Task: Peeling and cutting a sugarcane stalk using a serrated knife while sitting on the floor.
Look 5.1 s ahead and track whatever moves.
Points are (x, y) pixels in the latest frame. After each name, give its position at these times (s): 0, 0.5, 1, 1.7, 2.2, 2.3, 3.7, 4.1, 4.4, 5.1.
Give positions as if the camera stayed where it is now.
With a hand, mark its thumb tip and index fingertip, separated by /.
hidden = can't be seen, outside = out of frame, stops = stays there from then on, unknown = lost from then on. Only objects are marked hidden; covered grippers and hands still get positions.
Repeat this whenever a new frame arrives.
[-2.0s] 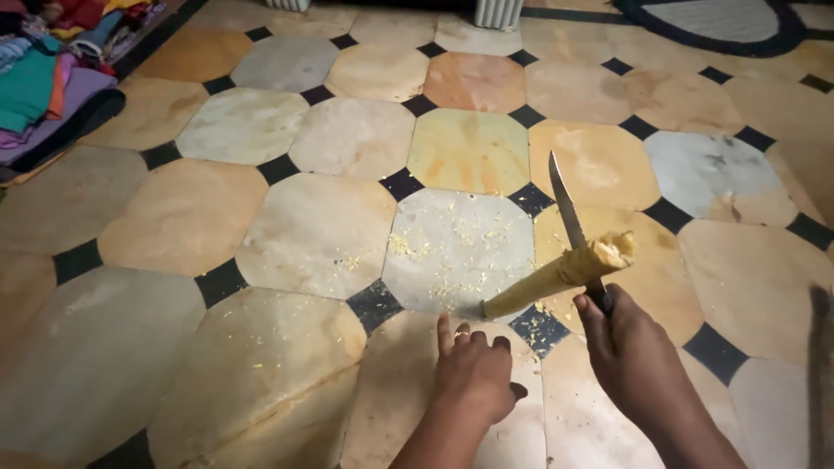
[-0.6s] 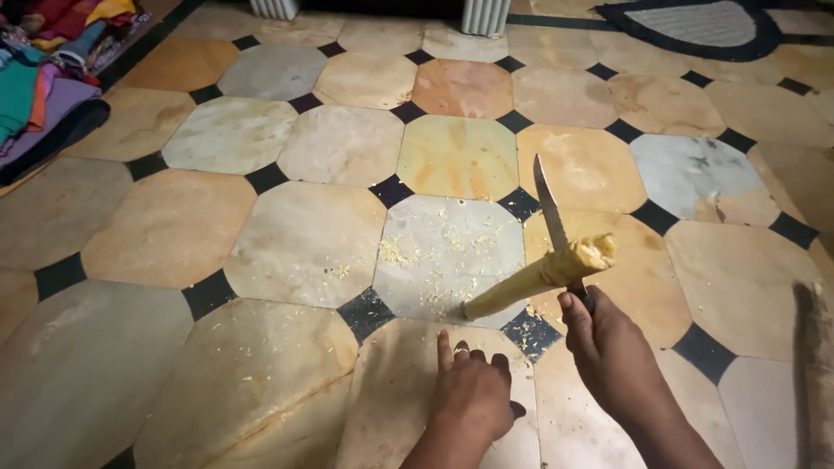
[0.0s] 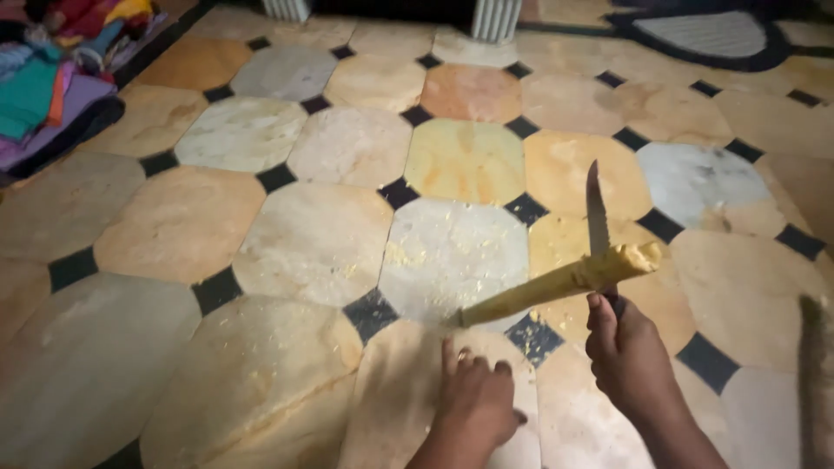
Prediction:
serrated knife with black handle: (599, 242) (587, 259) (584, 250) (579, 238) (588, 249) (577, 245) (620, 220) (604, 246) (588, 256) (532, 251)
yellow-green sugarcane piece: (560, 283) (558, 299) (660, 211) (559, 277) (561, 287) (558, 286) (602, 261) (565, 286) (562, 298) (536, 292)
left hand: (525, 417)/(497, 375) (526, 386)/(488, 326) (530, 393)/(493, 342) (525, 397)/(491, 347) (528, 397)/(491, 344) (527, 395)/(491, 343) (533, 394)/(497, 346) (531, 401)/(496, 344) (538, 362)/(496, 296) (519, 311)/(509, 275)
right hand: (595, 296)/(593, 327) (584, 317)/(598, 357) (731, 301)/(700, 290) (595, 310)/(599, 320) (590, 320)/(601, 328) (580, 314)/(598, 330) (638, 305)/(629, 308) (593, 305)/(590, 326) (581, 320)/(585, 349) (564, 366)/(581, 330)

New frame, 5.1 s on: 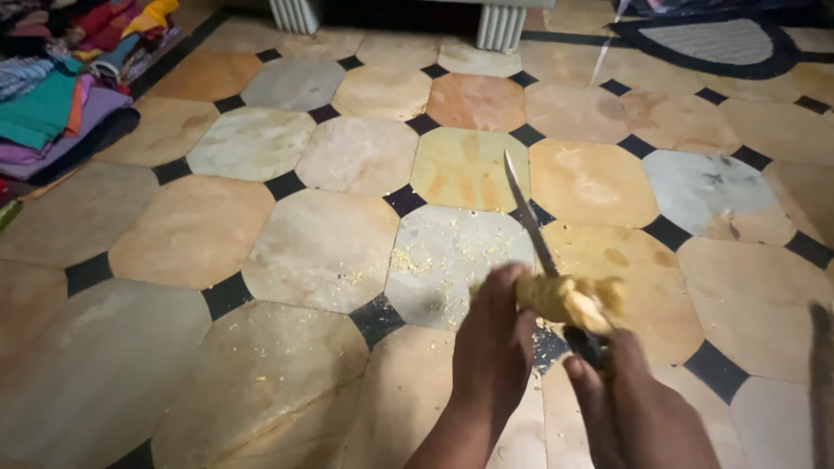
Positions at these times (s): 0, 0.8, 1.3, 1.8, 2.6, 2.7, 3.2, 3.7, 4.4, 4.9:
serrated knife with black handle: (543, 255) (581, 238) (520, 275) (617, 221) (537, 254) (564, 246) (554, 273) (557, 256) (543, 270) (831, 177)
yellow-green sugarcane piece: (547, 296) (576, 287) (521, 308) (599, 260) (538, 288) (554, 281) (540, 302) (544, 291) (539, 307) (722, 233)
left hand: (530, 314)/(520, 278) (537, 293)/(521, 251) (527, 326)/(507, 307) (562, 345)/(522, 279) (558, 365)/(520, 294) (572, 366)/(531, 286) (562, 392)/(551, 321) (561, 385)/(540, 314) (531, 339)/(493, 291) (530, 337)/(494, 292)
right hand: (574, 370)/(593, 334) (561, 363)/(576, 342) (533, 353)/(550, 347) (645, 319)/(642, 306) (550, 320)/(566, 326) (577, 317)/(581, 319) (565, 335)/(565, 333) (579, 328)/(580, 332) (565, 339)/(585, 341) (796, 324)/(762, 307)

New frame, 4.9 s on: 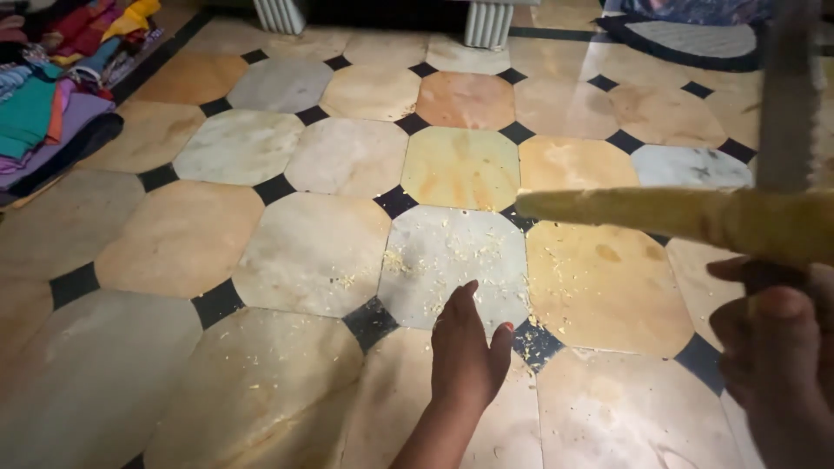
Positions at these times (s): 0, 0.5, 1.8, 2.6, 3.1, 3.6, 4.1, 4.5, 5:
serrated knife with black handle: (783, 156) (547, 246) hidden (570, 233) (763, 159) (544, 242) (737, 173) (532, 240) (638, 197)
yellow-green sugarcane piece: (684, 215) (545, 283) hidden (551, 274) (705, 225) (539, 285) (696, 234) (521, 281) (607, 243)
left hand: (507, 325)/(471, 282) (507, 329)/(477, 285) (513, 331)/(489, 294) (506, 325)/(479, 284) (498, 316)/(472, 280) (487, 309)/(459, 273) (486, 317)/(461, 284) (480, 312)/(458, 273) (488, 315)/(464, 278)
right hand: (753, 299)/(723, 285) (565, 310)/(581, 318) unknown

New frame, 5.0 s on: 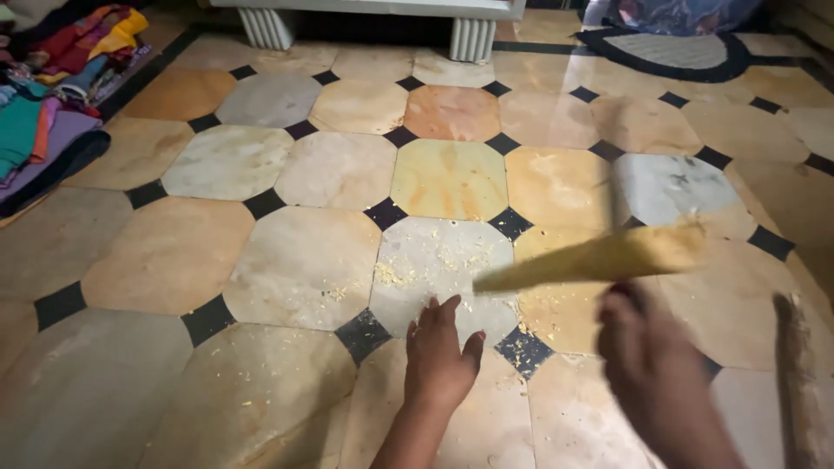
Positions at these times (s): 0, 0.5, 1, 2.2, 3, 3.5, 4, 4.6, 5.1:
serrated knife with black handle: (616, 215) (733, 202) (523, 260) (514, 271) (506, 268) (510, 254) (563, 231) (551, 229) (502, 270)
yellow-green sugarcane piece: (590, 261) (644, 247) (510, 299) (498, 314) (499, 309) (511, 289) (545, 274) (541, 274) (508, 305)
left hand: (479, 335)/(453, 298) (474, 326)/(443, 289) (473, 331)/(446, 293) (523, 380)/(463, 306) (532, 390)/(464, 302) (538, 381)/(471, 292) (554, 388)/(497, 285) (551, 366)/(489, 276) (510, 328)/(478, 287)
right hand: (603, 312)/(602, 325) (651, 300)/(632, 323) (533, 319)/(540, 341) (525, 337)/(516, 345) (527, 322)/(526, 357) (542, 319)/(527, 349) (576, 315)/(551, 345) (573, 320)/(552, 339) (527, 341)/(520, 334)

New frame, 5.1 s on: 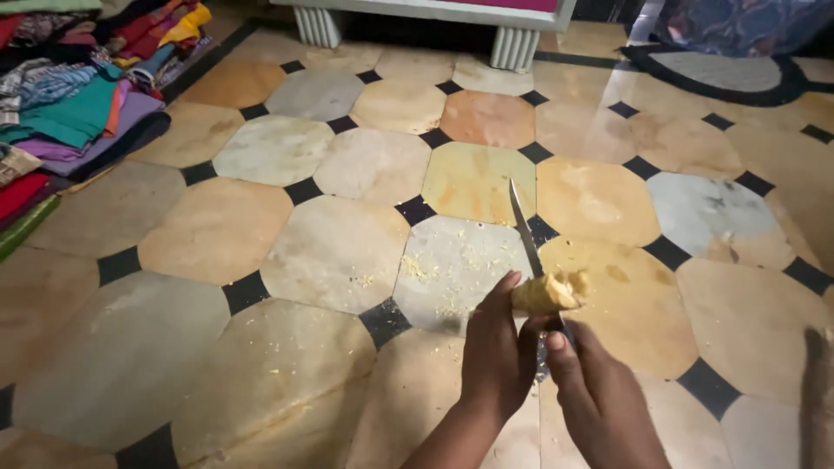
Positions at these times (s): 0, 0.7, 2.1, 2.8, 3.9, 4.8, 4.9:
serrated knife with black handle: (534, 261) (535, 262) (515, 260) (542, 258) (518, 279) stops
yellow-green sugarcane piece: (536, 296) (539, 298) (523, 293) (543, 292) (515, 308) (527, 309) (526, 307)
left hand: (535, 319)/(507, 276) (531, 325)/(523, 294) (516, 328)/(506, 291) (516, 315)/(519, 288) (495, 325)/(505, 303) (514, 333)/(516, 298) (524, 327)/(518, 300)
right hand: (552, 331)/(545, 325) (567, 334)/(549, 344) (536, 324)/(521, 334) (568, 316)/(555, 357) (545, 346)/(551, 335) (545, 348)/(551, 331) (546, 347)/(549, 328)

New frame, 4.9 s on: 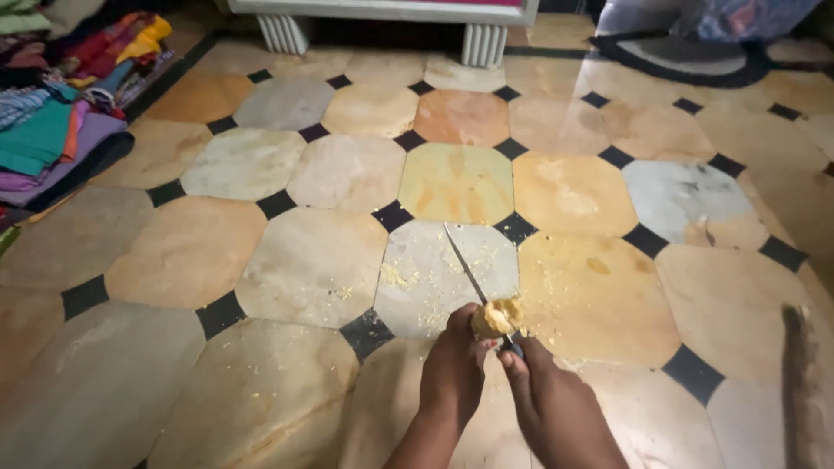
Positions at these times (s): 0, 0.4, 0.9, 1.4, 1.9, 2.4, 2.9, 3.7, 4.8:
serrated knife with black handle: (478, 292) (483, 292) (487, 290) (483, 284) (488, 290) (487, 293) (491, 290) (503, 288) (507, 279)
left hand: (490, 341)/(483, 314) (494, 341)/(478, 314) (490, 335)/(488, 313) (482, 323)/(472, 295) (481, 333)/(471, 300) (483, 339)/(472, 305) (483, 339)/(477, 307) (489, 341)/(472, 307) (484, 343)/(462, 303)
right hand: (510, 361)/(515, 340) (508, 355)/(517, 349) (510, 362)/(520, 336) (506, 364)/(517, 344) (501, 356)/(513, 342) (504, 361)/(519, 366) (507, 356)/(520, 355) (518, 348)/(515, 373) (514, 347)/(527, 345)

